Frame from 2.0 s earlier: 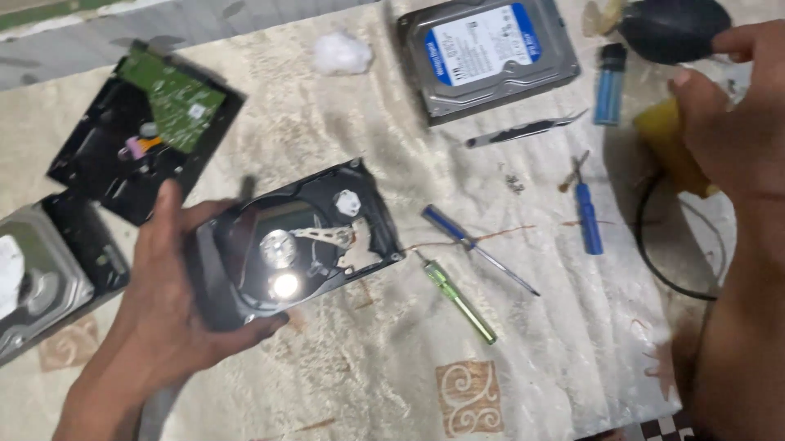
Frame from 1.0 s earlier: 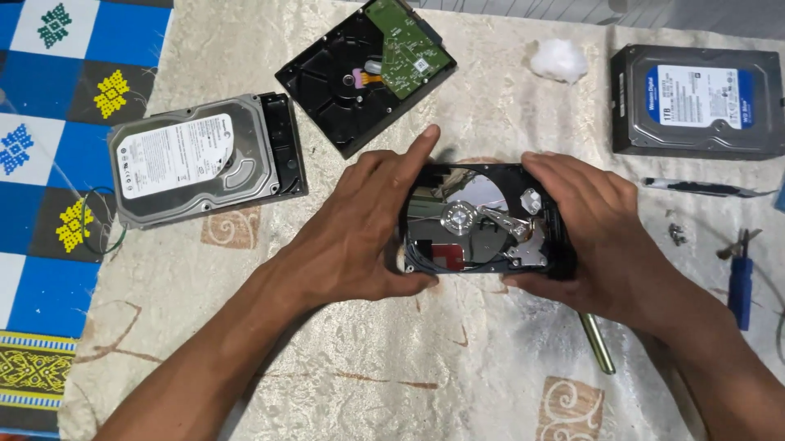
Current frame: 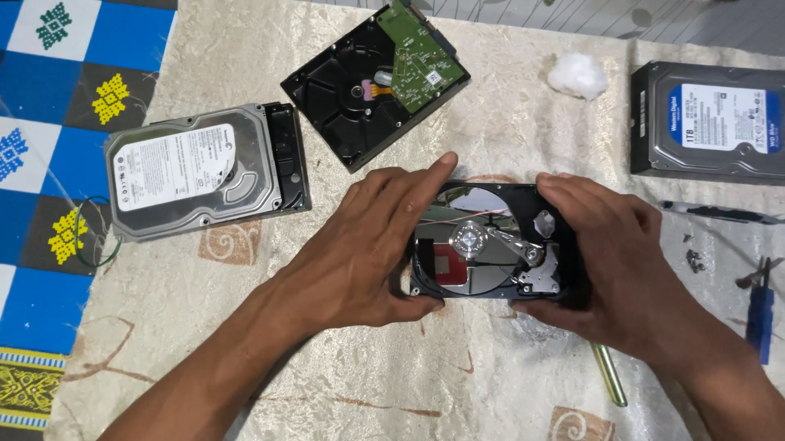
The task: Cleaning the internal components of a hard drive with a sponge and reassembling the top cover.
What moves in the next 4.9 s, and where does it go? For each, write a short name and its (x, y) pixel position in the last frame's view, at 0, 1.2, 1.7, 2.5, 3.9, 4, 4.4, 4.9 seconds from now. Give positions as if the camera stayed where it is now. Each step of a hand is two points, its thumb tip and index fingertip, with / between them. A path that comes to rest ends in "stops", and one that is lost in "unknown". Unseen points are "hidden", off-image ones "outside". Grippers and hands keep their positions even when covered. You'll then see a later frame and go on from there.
open hard drive body: (488, 241) (501, 258) (495, 255) (542, 230) (542, 230) (542, 230) (542, 230) hidden
silver hard drive cover with white label: (191, 170) (191, 170) (191, 170) (222, 165) (444, 269) (449, 264) (515, 280) (519, 225)
left hand: (440, 309)/(446, 160) (309, 198)/(359, 109) (245, 250)/(186, 69) (256, 248)/(242, 107) (535, 357)/(540, 247) (535, 345)/(521, 221) (522, 419)/(494, 202) (513, 317)/(451, 177)
right hand: (521, 313)/(543, 190) (530, 307)/(540, 194) (526, 303)/(542, 191) (531, 301)/(546, 189) (568, 343)/(550, 278) (561, 332)/(555, 319) (609, 315)/(612, 346) (670, 245)/(669, 185)

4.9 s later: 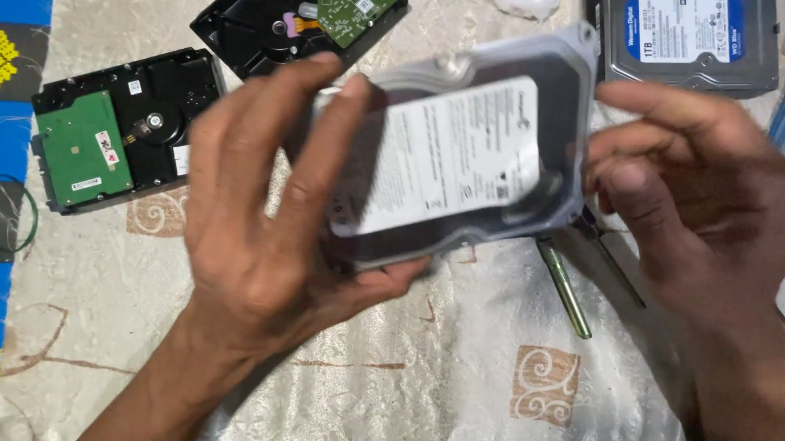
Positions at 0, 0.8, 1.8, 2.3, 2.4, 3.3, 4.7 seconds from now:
silver hard drive cover with white label: (448, 153) (457, 197) (422, 181) (420, 181) stops
left hand: (440, 250)/(344, 90) (446, 261)/(407, 110) (362, 256)/(375, 120) (366, 268)/(371, 118) (365, 267)/(355, 92) (366, 265)/(345, 80) (366, 261)/(332, 73)
right hand: (611, 159)/(610, 95) (529, 275)/(534, 100) (516, 261)/(491, 105) (518, 262)/(488, 109) (514, 261)/(491, 108) (511, 264)/(484, 114) (508, 261)/(488, 119)

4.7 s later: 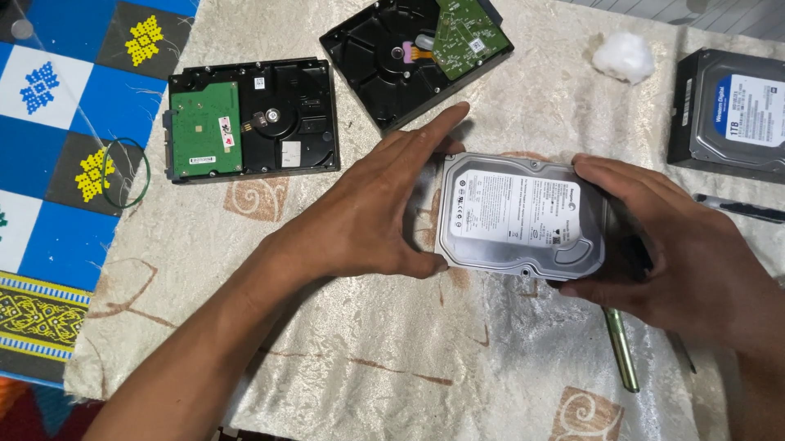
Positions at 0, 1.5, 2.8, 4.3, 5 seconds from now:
left hand: (442, 275)/(458, 103) (439, 274)/(458, 113) (438, 276)/(458, 113) (453, 288)/(476, 128) (455, 278)/(490, 134)
right hand: (570, 301)/(577, 165) (568, 303)/(581, 171) (570, 303)/(577, 168) (574, 305)/(578, 167) (587, 302)/(598, 168)

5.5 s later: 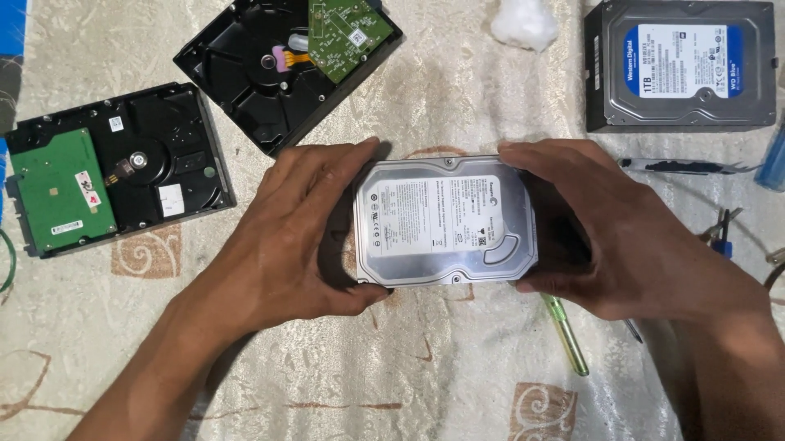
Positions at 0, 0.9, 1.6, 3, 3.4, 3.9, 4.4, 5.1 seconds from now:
silver hard drive cover with white label: (446, 220) (447, 223) (446, 221) (434, 228) (437, 228) (437, 229) (435, 229) (431, 235)
left hand: (384, 297)/(375, 145) (375, 300)/(378, 150) (376, 299)/(379, 152) (419, 296)/(410, 165) (417, 298)/(410, 162) (418, 298)/(406, 158) (414, 302)/(409, 164) (414, 309)/(410, 171)
right hand: (522, 291)/(505, 153) (527, 298)/(498, 158) (527, 301)/(505, 156) (509, 301)/(507, 158) (517, 307)/(507, 155) (509, 302)/(514, 148) (511, 301)/(505, 166) (518, 300)/(502, 178)

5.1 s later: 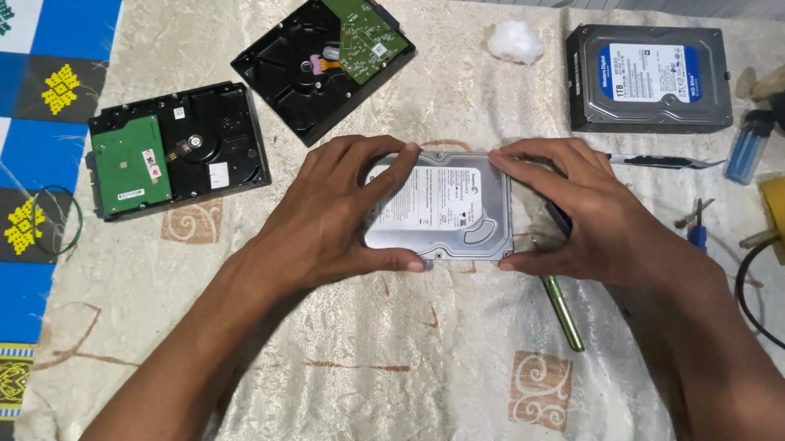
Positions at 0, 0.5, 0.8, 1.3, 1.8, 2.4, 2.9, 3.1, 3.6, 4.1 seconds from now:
silver hard drive cover with white label: (435, 206) (435, 205) (438, 204) (445, 203) (450, 196) (451, 191) (449, 188) (450, 188) stops
blue-handled screwdriver with long shaft: (564, 224) (564, 224) (564, 224) (564, 224) (564, 224) (564, 224) (583, 223) (580, 220) (569, 235) (740, 192)
left hand: (420, 269)/(418, 145) (419, 259)/(412, 145) (423, 255)/(416, 145) (418, 262)/(421, 147) (427, 255)/(418, 141) (434, 258)/(420, 133) (432, 255)/(416, 137) (433, 257)/(416, 137) (433, 257)/(417, 139) (421, 267)/(417, 126)
right hand: (513, 271)/(496, 158) (481, 260)/(493, 156) (481, 258)/(493, 159) (500, 252)/(533, 124) (631, 200)/(640, 177) (548, 242)/(568, 191) (569, 233)/(575, 201) (564, 240)/(567, 198) (522, 245)/(529, 220) (677, 192)/(680, 180)

